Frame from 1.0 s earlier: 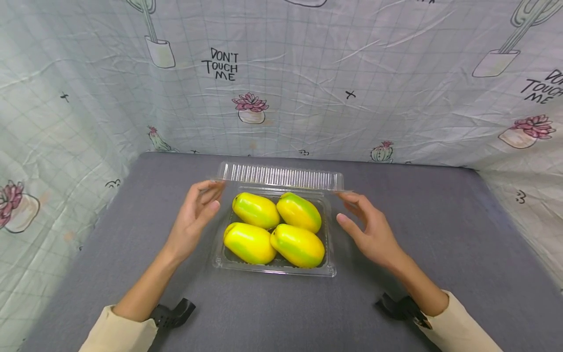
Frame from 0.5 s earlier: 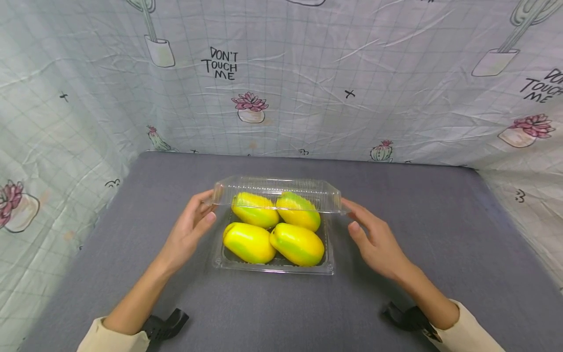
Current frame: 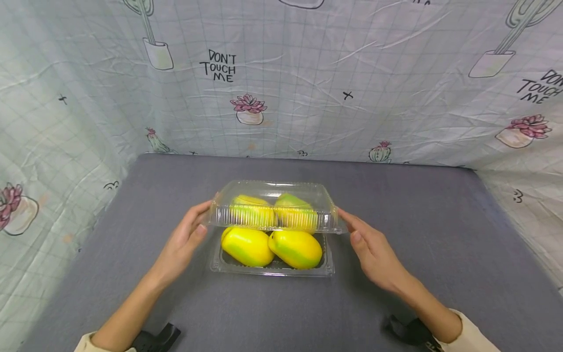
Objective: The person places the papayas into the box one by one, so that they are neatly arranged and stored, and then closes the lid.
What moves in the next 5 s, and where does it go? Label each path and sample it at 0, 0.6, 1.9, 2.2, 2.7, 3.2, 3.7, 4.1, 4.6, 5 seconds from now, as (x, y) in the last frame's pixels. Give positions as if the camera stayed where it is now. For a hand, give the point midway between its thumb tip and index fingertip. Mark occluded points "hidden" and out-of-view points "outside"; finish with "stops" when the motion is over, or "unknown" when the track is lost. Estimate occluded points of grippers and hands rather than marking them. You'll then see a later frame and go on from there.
clear plastic clamshell box lid: (276, 203) (276, 213) (274, 227) stops
left hand: (208, 213) (210, 225) (216, 245) stops
right hand: (341, 221) (338, 231) (330, 244) stops

